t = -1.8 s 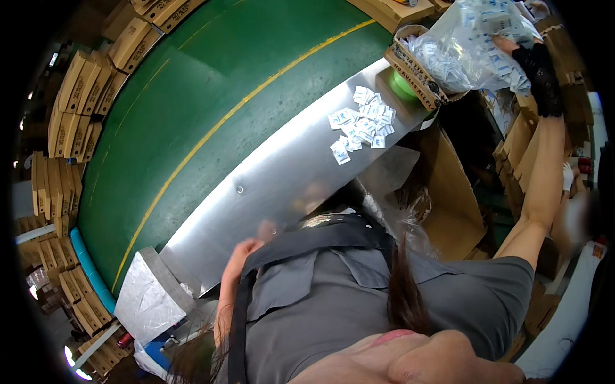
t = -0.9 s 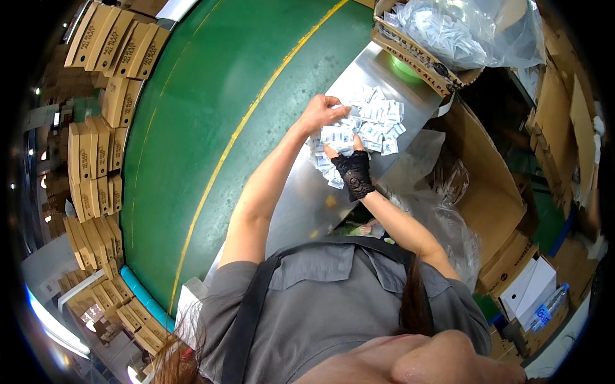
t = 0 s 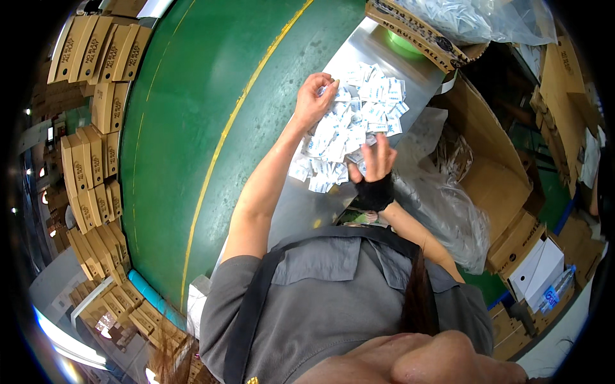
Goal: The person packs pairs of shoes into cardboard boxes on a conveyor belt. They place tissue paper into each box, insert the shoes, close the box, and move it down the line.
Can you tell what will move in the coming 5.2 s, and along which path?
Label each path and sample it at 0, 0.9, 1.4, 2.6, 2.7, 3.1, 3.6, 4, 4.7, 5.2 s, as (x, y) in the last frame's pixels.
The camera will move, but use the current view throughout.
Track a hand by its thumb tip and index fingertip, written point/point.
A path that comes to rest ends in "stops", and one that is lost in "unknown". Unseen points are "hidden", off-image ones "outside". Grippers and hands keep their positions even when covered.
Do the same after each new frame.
pile of white desiccant packets: (348, 125) (356, 115) (362, 106) (357, 115) (359, 115) (354, 116) stops
small white desiccant packet: hidden hidden hidden hidden hidden hidden (293, 189) (278, 246) (252, 242) (248, 236)
left hand: (338, 87)/(331, 91) (344, 67)/(340, 60) (360, 117)/(347, 91) (330, 95)/(318, 79) (350, 100)/(338, 87) (299, 159)/(286, 145) (292, 196)/(295, 197) (277, 249)/(282, 249) (251, 244)/(256, 245) (247, 240)/(251, 242)
right hand: (355, 162)/(369, 140) (386, 117)/(403, 101) (379, 102)/(399, 90) (394, 167)/(407, 152) (396, 173)/(409, 159) (384, 191)/(386, 181) (334, 170)/(333, 165) (317, 112)/(317, 104) (242, 219)/(233, 195) outside

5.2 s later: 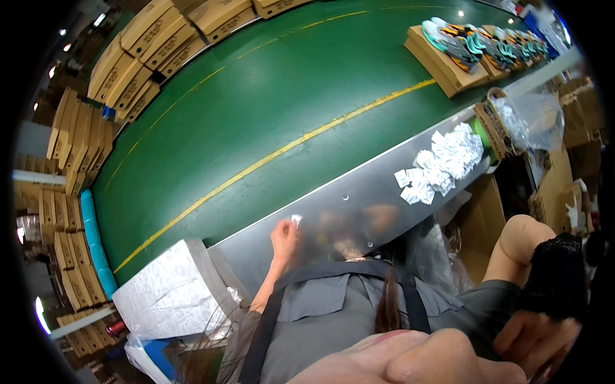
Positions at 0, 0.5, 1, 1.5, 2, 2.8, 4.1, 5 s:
small white desiccant packet: (296, 220) (281, 231) (281, 232) (288, 227) (294, 234) hidden hidden hidden
brown cardboard shoebox: (444, 65) (444, 65) (435, 72) (338, 125) stops
gray and teal sneaker with tag: (450, 46) (450, 46) (437, 51) (348, 90) stops
gray and teal sneaker: (461, 37) (461, 37) (453, 43) (373, 76) stops
left hand: (293, 223)/(294, 228) (286, 232)/(282, 231) (286, 235)/(280, 234) (290, 233)/(285, 232) (291, 240)/(287, 239) (282, 275)/(280, 270) (258, 266)/(258, 265) (260, 270)/(260, 270)

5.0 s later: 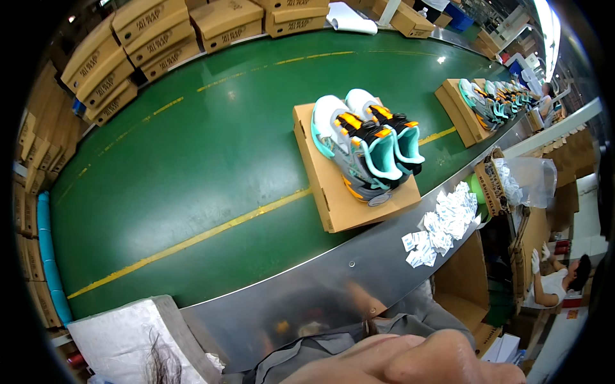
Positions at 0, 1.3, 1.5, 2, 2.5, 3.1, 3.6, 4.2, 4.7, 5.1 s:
brown cardboard shoebox: (354, 173) (354, 173) (354, 173) (354, 173) (354, 173) (301, 201) (280, 214) stops
gray and teal sneaker with tag: (354, 149) (354, 149) (354, 149) (333, 207) (316, 330) stops
gray and teal sneaker: (388, 132) (388, 132) (388, 132) (385, 180) (309, 291) (304, 300) stops
white patterned tissue paper sheet: hidden hidden hidden hidden outside outside outside (150, 382) (151, 381) outside
left hand: (243, 336)/(242, 334) (281, 364)/(277, 363) (283, 360)/(284, 357) (266, 354)/(266, 347) (291, 273)/(280, 278) (291, 227)/(279, 218) (147, 315)/(134, 312) (162, 332)/(143, 327) (136, 334)/(139, 335) unknown

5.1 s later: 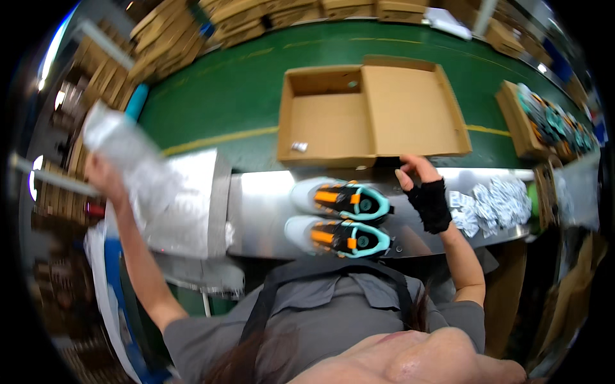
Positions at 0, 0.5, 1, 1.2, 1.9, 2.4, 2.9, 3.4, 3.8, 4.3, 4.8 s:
brown cardboard shoebox: (341, 115) (341, 115) (341, 115) (341, 115) (341, 115) (341, 115) (341, 115) (341, 115) (321, 108) (305, 115) (285, 119)
gray and teal sneaker with tag: (338, 237) (338, 237) (338, 237) (338, 237) (353, 96) hidden hidden hidden hidden hidden hidden
gray and teal sneaker: (341, 199) (341, 199) (341, 199) (341, 199) (341, 199) (341, 199) (345, 204) (300, 118) (324, 108) hidden hidden
white patterned tissue paper sheet: (135, 173) (300, 74) (361, 102) (366, 110) (350, 98) (351, 93) (347, 87) (347, 87) (347, 87) hidden hidden
left hand: (98, 155)/(97, 151) (387, 57)/(370, 25) (247, 127)/(218, 119) (257, 135)/(257, 144) (249, 106)/(244, 105) (332, 103)/(324, 101) (331, 208)/(337, 165) (281, 110)/(292, 112) (330, 112)/(333, 119) (272, 118)/(279, 124) (234, 130)/(249, 123)
right hand: (400, 174)/(406, 159) (395, 71)/(397, 65) (502, 155)/(504, 151) (426, 194)/(427, 175) (352, 111)/(359, 105) (354, 154)/(355, 148) (381, 193)/(379, 197) (365, 155)/(355, 160) (371, 134)/(372, 135) (358, 138)/(341, 121) (355, 109)/(332, 77)

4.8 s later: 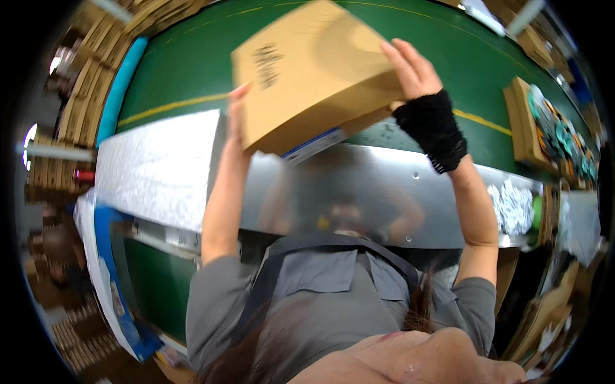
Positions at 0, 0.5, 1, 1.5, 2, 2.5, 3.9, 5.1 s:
small white desiccant packet: hidden hidden hidden hidden hidden hidden (452, 187) (368, 115)
brown cardboard shoebox: (312, 82) (113, 233) hidden hidden hidden hidden hidden hidden
brown cardboard shoebox: (524, 125) (524, 125) (526, 127) (346, 90) stops
gray and teal sneaker with tag: (543, 120) (543, 120) (539, 118) (484, 95) (465, 83) (336, 206) stops
gray and teal sneaker: (557, 125) (557, 125) (556, 134) (515, 114) (501, 103) (362, 164) (356, 169) (356, 169)
left hand: (247, 86)/(266, 80) (143, 219)/(141, 210) (152, 193)/(147, 185) (227, 149)/(223, 140) (208, 174)/(209, 168) (354, 147)/(348, 143) (179, 158)/(165, 152) (151, 157)/(153, 161)
right hand: (401, 89)/(386, 47) (490, 129)/(491, 134) (528, 147)/(522, 151) (460, 156)/(465, 142) (477, 109)/(489, 100) (378, 202)/(384, 190) (456, 192)/(455, 185) (366, 132)/(364, 124)

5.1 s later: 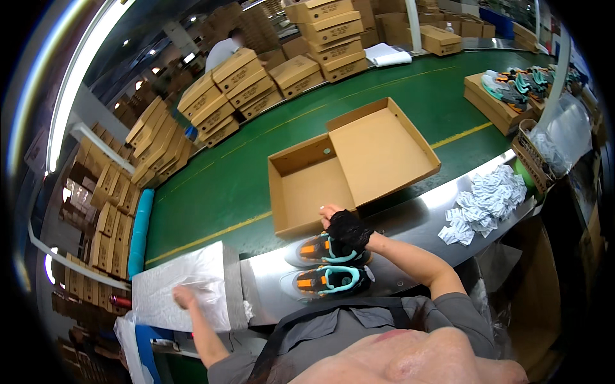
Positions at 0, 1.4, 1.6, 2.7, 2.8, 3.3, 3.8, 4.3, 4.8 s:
brown cardboard shoebox: (322, 182) (322, 182) (322, 182) (322, 182) (322, 182) (322, 182) (322, 182) (297, 180) (284, 190)
gray and teal sneaker with tag: (325, 282) (325, 282) (325, 282) (296, 221) (302, 211) hidden hidden hidden hidden
gray and teal sneaker: (325, 251) (325, 251) (325, 251) (325, 251) (325, 251) (331, 247) (283, 186) (305, 178) hidden
white patterned tissue paper sheet: (183, 288) (328, 164) (334, 167) (336, 152) (342, 154) (290, 170) (290, 170) (290, 170) hidden
left hand: (181, 285)/(183, 288) (244, 214)/(253, 217) (261, 209)/(266, 210) (301, 180)/(309, 180) (311, 184)/(314, 189) (321, 265)/(317, 228) (281, 198)/(276, 192) (297, 179)/(308, 186) (266, 198)/(274, 202)
right hand: (325, 221)/(323, 216) (448, 147)/(452, 121) (390, 239)/(383, 225) (300, 235)/(297, 224) (316, 231)/(313, 223) (376, 243)/(375, 243) (350, 223)/(349, 214) (356, 185)/(362, 176) (342, 203)/(320, 192)

